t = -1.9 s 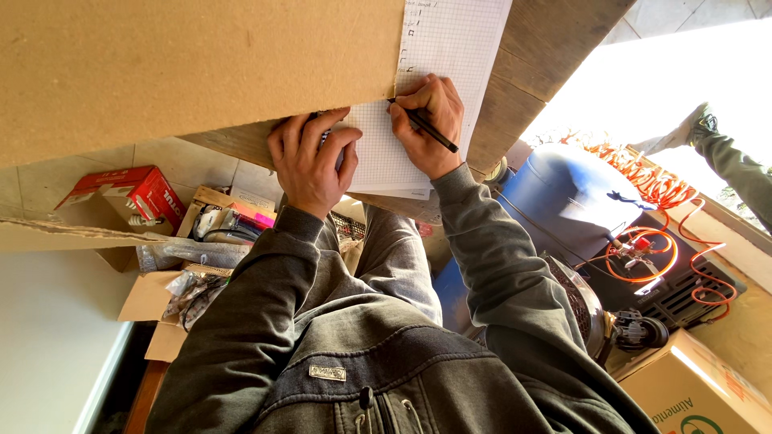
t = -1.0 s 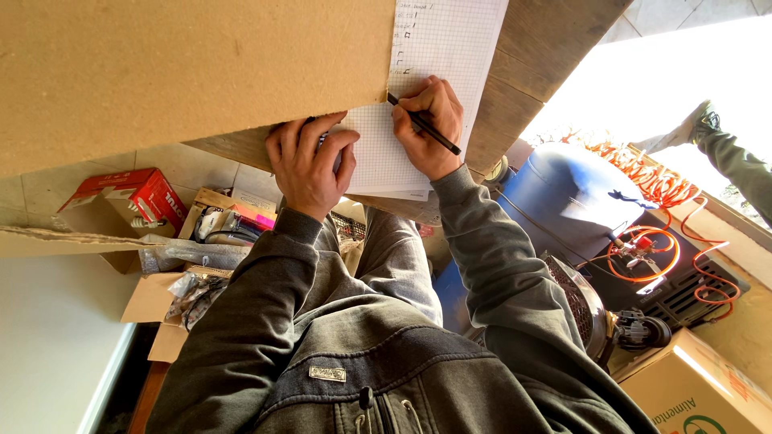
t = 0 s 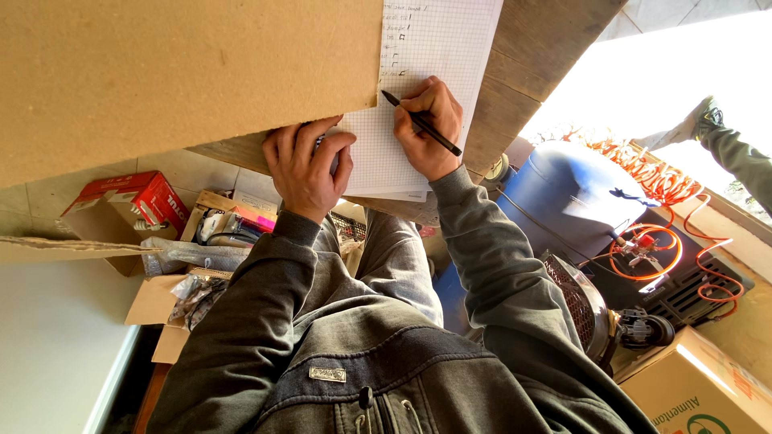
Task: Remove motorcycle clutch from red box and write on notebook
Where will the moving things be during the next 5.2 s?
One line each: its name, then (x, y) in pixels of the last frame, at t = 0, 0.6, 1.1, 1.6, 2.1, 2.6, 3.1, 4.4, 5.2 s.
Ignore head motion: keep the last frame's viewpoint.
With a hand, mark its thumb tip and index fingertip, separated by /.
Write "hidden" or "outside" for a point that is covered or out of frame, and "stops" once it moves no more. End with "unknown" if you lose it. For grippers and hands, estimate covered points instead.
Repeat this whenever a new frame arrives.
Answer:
black pen: (422, 123) (433, 118) (428, 124) (369, 65) hidden hidden hidden hidden hidden
red and grey Catimoto box: hidden hidden hidden outside outside (552, 61) outside hidden hidden
left hand: (342, 138)/(348, 141) (343, 139)/(349, 141) (344, 141)/(349, 140) (351, 132)/(356, 121) outside (461, 113)/(426, 103) outside unknown
right hand: (400, 106)/(409, 113) (412, 104)/(421, 110) (406, 107)/(418, 111) (432, 107)/(424, 67) outside (546, 137)/(605, 92) outside unknown

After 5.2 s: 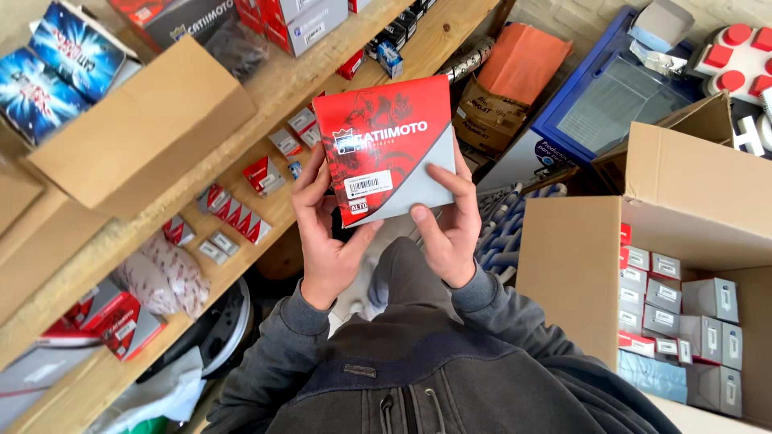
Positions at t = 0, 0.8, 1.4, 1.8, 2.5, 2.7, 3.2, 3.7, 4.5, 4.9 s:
red and grey Catimoto box: (388, 149) outside outside outside outside outside outside outside outside outside
left hand: (385, 219)/(326, 164) (434, 52)/(389, 13) outside outside outside outside outside outside outside outside
right hand: (417, 207)/(431, 171) (456, 39)/(468, 11) outside outside outside outside outside outside outside outside

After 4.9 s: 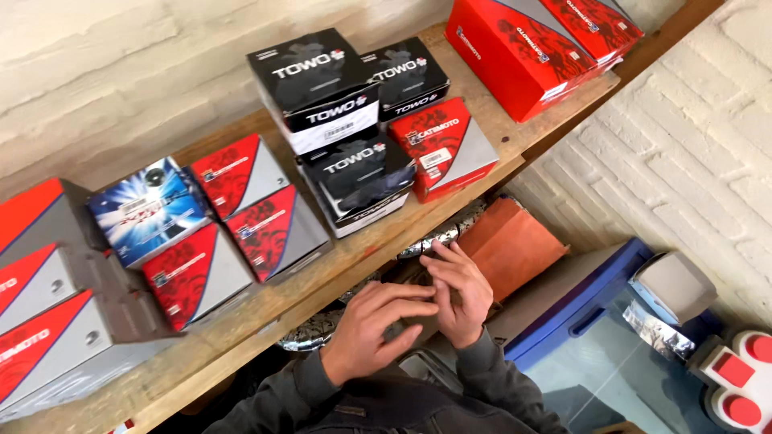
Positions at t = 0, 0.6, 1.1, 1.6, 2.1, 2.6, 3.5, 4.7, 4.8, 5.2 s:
left hand: (421, 324)/(434, 309) outside outside outside outside outside outside outside outside outside
right hand: (437, 278)/(428, 271) outside outside outside outside outside outside outside outside outside

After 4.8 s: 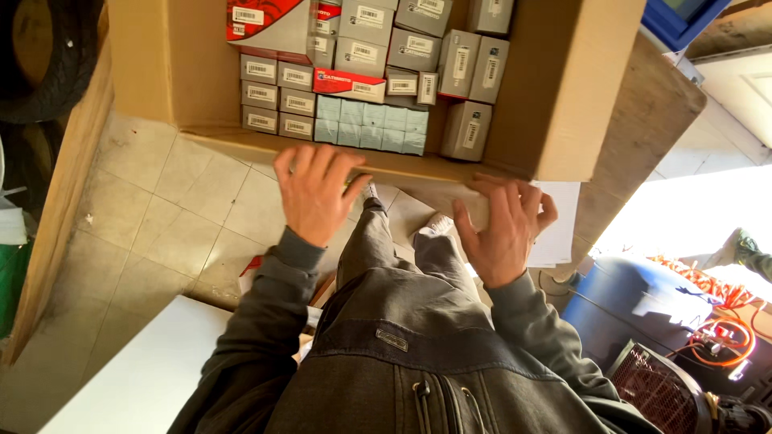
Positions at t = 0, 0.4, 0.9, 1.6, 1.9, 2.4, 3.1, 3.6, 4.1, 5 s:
red and grey Catimoto box: (268, 24) (268, 24) (268, 24) (284, 22) (298, 18) (496, 122) (637, 256) (596, 248) (590, 253) (608, 254)
large open cardboard carton: (374, 82) (354, 61) (348, 34) (350, 30) (353, 28) (361, 46) (547, 231) stops
left hand: (366, 174)/(358, 162) (370, 172)/(362, 164) (357, 175)/(330, 116) (351, 174)/(330, 156) (352, 167)/(329, 149) (348, 168)/(342, 135) (583, 281)/(569, 226) (565, 254)/(560, 220) (589, 260)/(565, 232) (574, 254)/(560, 237)
right hand: (454, 198)/(471, 188) (400, 175)/(412, 145) (340, 99)/(313, 63) (288, 37)/(320, 53) (304, 36)/(340, 39) (516, 171)/(520, 130) (669, 281)/(667, 232) (613, 264)/(613, 247) (590, 280)/(606, 252) (644, 279)/(640, 246)

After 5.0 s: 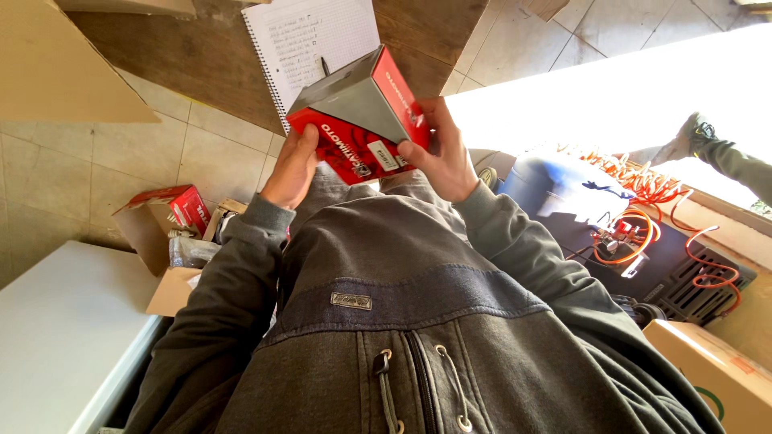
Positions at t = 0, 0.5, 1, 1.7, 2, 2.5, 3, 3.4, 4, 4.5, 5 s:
red and grey Catimoto box: (359, 118) (334, 130) (350, 121) (359, 132) (361, 121) (350, 117) (354, 125) (363, 115) (367, 111) (379, 113) (384, 114)
left hand: (312, 122)/(322, 105) (297, 103)/(308, 85) (322, 134)/(290, 70) (325, 137)/(318, 92) (337, 157)/(320, 90) (329, 152)/(304, 90) (344, 150)/(320, 91) (372, 139)/(360, 92) (370, 140)/(368, 88) (334, 119)/(357, 99) (347, 124)/(364, 112)
right hand: (397, 146)/(409, 104) (375, 160)/(395, 99) (391, 133)/(395, 92) (367, 158)/(396, 98) (378, 164)/(414, 95) (375, 152)/(392, 122) (392, 159)/(399, 120) (379, 126)/(389, 96) (386, 126)/(391, 96) (387, 138)/(392, 134) (372, 156)/(385, 146)

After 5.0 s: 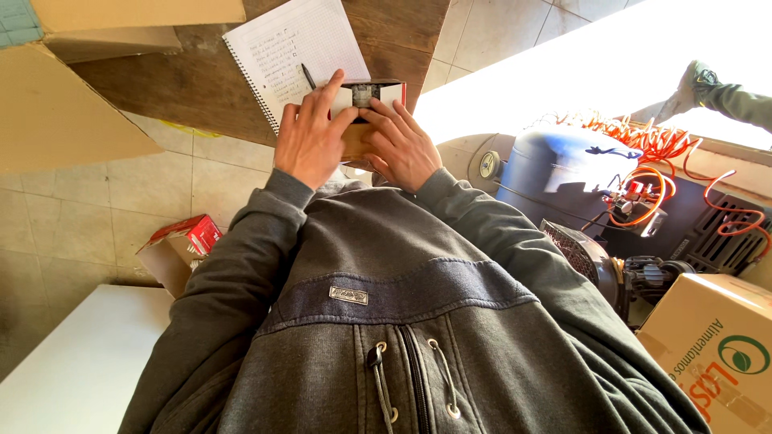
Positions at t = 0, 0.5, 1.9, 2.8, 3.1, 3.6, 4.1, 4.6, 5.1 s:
red and grey Catimoto box: (368, 111) (364, 118) (356, 110) (342, 99) (338, 91) (337, 88) (349, 72) (346, 107) (320, 65)
plastic-wrapped motorcycle clutch: (365, 95) (365, 99) (356, 101) (343, 91) (344, 80) (336, 69) (345, 92) (365, 62) (391, 88)
left hand: (335, 128)/(349, 112) (348, 140)/(318, 92) (377, 134)/(342, 78) (357, 124)/(327, 58) (353, 111)/(311, 36) (344, 102)/(313, 38) (355, 120)/(339, 53) (351, 111)/(325, 42) (356, 100)/(360, 62)
right hand: (364, 154)/(375, 142) (394, 128)/(398, 108) (364, 128)/(371, 84) (346, 116)/(349, 68) (351, 100)/(363, 62) (338, 99)/(361, 55) (343, 117)/(352, 66) (388, 85)/(381, 40) (422, 85)/(403, 35)

